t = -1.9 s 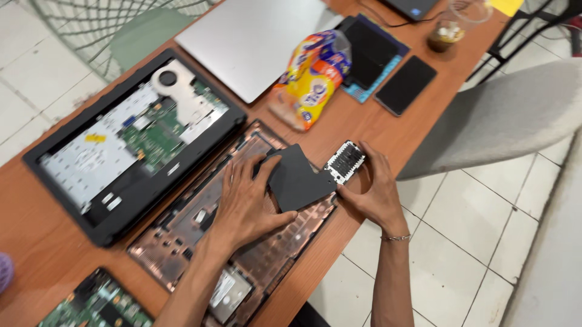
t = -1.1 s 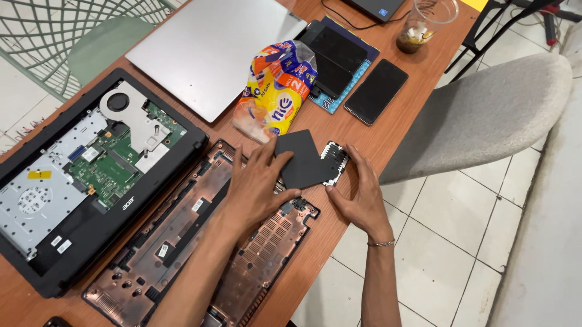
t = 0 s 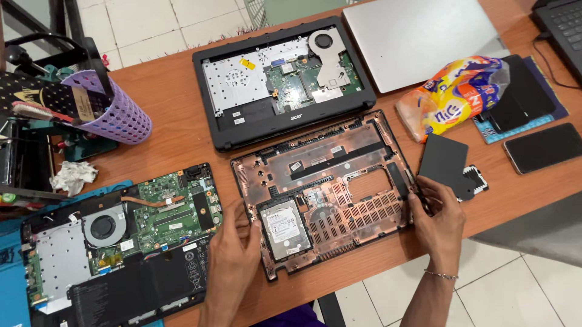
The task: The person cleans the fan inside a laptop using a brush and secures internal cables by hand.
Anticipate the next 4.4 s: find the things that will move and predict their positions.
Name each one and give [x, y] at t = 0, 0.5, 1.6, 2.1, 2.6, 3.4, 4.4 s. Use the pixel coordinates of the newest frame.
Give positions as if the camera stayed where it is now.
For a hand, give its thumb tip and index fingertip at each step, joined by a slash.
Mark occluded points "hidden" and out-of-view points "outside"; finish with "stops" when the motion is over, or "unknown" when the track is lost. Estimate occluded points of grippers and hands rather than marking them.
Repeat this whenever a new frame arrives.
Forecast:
copper-lined laptop bottom case with hard drive: [327, 193] [308, 206] [298, 207] [294, 207] [298, 204] [311, 197] [311, 197]
left hand: [256, 222]/[245, 203] [227, 234]/[204, 209] [199, 240]/[184, 217] [212, 241]/[189, 221] [231, 263]/[212, 229] [109, 273]/[118, 277] [38, 164]/[34, 151]
right hand: [412, 194]/[421, 178] [401, 189]/[401, 174] [387, 192]/[384, 185] [368, 191]/[375, 176] [370, 193]/[381, 176] [205, 223]/[207, 216] [76, 150]/[72, 145]

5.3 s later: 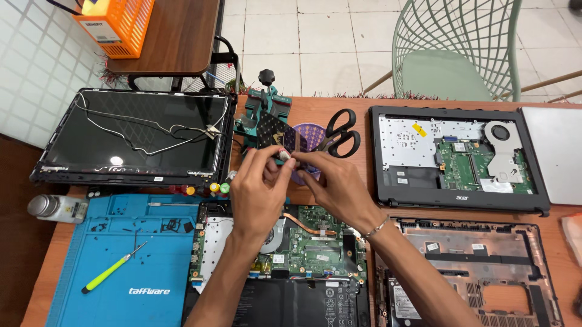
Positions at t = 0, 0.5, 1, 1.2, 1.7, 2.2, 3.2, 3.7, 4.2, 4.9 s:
pink toothbrush: [286, 158] [283, 163] [257, 231] [255, 256] [229, 254] [253, 243] [232, 252] [231, 252] [240, 242] [238, 230]
left hand: [291, 161]/[280, 148] [279, 158]/[268, 144] [227, 224]/[214, 210] [250, 250]/[253, 244] [238, 261]/[243, 265] [257, 247]/[257, 248] [226, 266]/[224, 255] [215, 273]/[217, 258] [217, 263]/[229, 246] [210, 240]/[228, 229]
right hand: [300, 174]/[295, 154] [318, 181]/[315, 166] [293, 254]/[288, 235] [289, 278]/[289, 271] [305, 202]/[329, 161] [300, 182]/[316, 151] [307, 243]/[316, 197] [283, 276]/[286, 234] [277, 270]/[273, 238] [267, 265]/[265, 235]

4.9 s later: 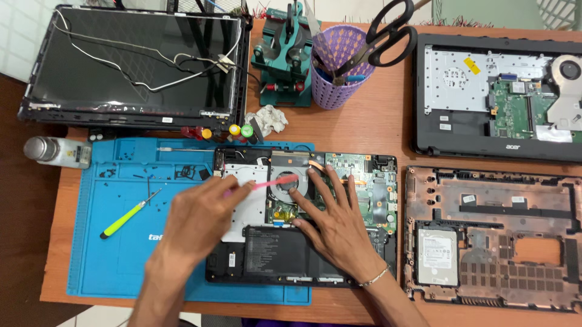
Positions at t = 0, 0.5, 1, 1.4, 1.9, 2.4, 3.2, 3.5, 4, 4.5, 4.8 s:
pink toothbrush: [264, 184] [262, 180] [267, 187] [256, 184] [251, 196] [265, 194] [266, 190] [262, 188] [252, 204] stops
left hand: [233, 194]/[253, 183] [228, 195]/[245, 182] [236, 203]/[255, 188] [221, 203]/[238, 187] [217, 217]/[234, 200] [234, 210]/[250, 195] [235, 204]/[250, 192] [233, 200]/[248, 188] [216, 227]/[233, 206] [221, 224]/[239, 206] [213, 225]/[233, 208]

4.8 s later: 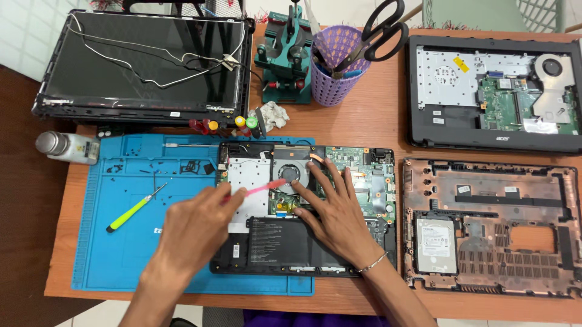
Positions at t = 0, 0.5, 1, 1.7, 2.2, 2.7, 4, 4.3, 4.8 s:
pink toothbrush: [256, 191] [262, 178] [264, 180] [266, 175] [272, 182] [265, 174] [265, 178] [255, 187] [256, 190]
left hand: [219, 211]/[238, 195] [230, 197]/[248, 181] [234, 197]/[252, 181] [235, 193]/[252, 180] [240, 196]/[259, 183] [230, 195]/[249, 177] [237, 194]/[253, 180] [226, 209]/[240, 191] [225, 213]/[241, 194]

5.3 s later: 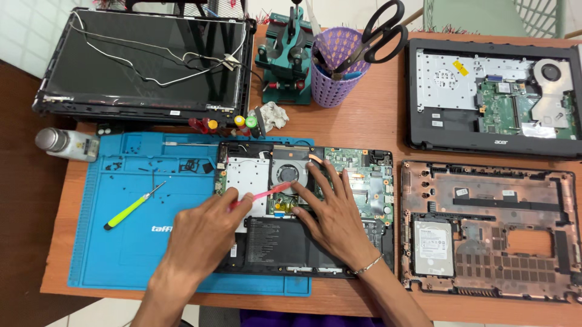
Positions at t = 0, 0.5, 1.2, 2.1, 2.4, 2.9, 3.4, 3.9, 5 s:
pink toothbrush: [260, 195] [252, 184] [257, 173] [259, 176] [262, 173] [267, 179] [270, 179] [258, 192] [266, 186]
left hand: [227, 213]/[247, 197] [217, 206]/[238, 189] [227, 192]/[243, 177] [226, 190]/[245, 181] [229, 191]/[248, 174] [236, 193]/[253, 181] [239, 193]/[254, 183] [222, 217]/[240, 196] [238, 203]/[248, 190]
right hand: [293, 210]/[293, 182] [293, 209]/[293, 182] [293, 208]/[293, 184] [294, 207]/[296, 179] [294, 208]/[296, 178] [293, 208]/[295, 178] [294, 208]/[296, 180] [294, 208]/[295, 179] [316, 204]/[312, 190]

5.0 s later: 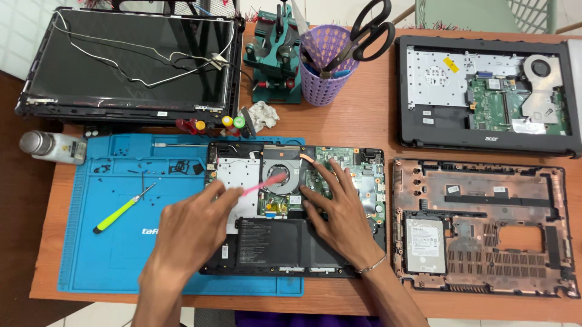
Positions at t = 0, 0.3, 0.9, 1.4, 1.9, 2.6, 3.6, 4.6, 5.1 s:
pink toothbrush: [255, 188] [279, 188] [293, 196] [296, 193] [295, 204] [275, 177] [278, 166] [280, 155] [269, 151]
left hand: [227, 206]/[237, 193] [245, 214]/[265, 191] [283, 234]/[283, 204] [298, 228]/[291, 206] [296, 238]/[288, 217] [270, 204]/[267, 188] [269, 194]/[269, 179] [270, 171]/[271, 163] [257, 160]/[260, 155]
right hand: [307, 205]/[302, 191] [319, 201]/[315, 188] [328, 195]/[328, 176] [331, 195]/[331, 176] [329, 195]/[331, 175] [325, 196]/[324, 169] [317, 175]/[317, 157] [309, 164]/[310, 157] [310, 163]/[311, 156]

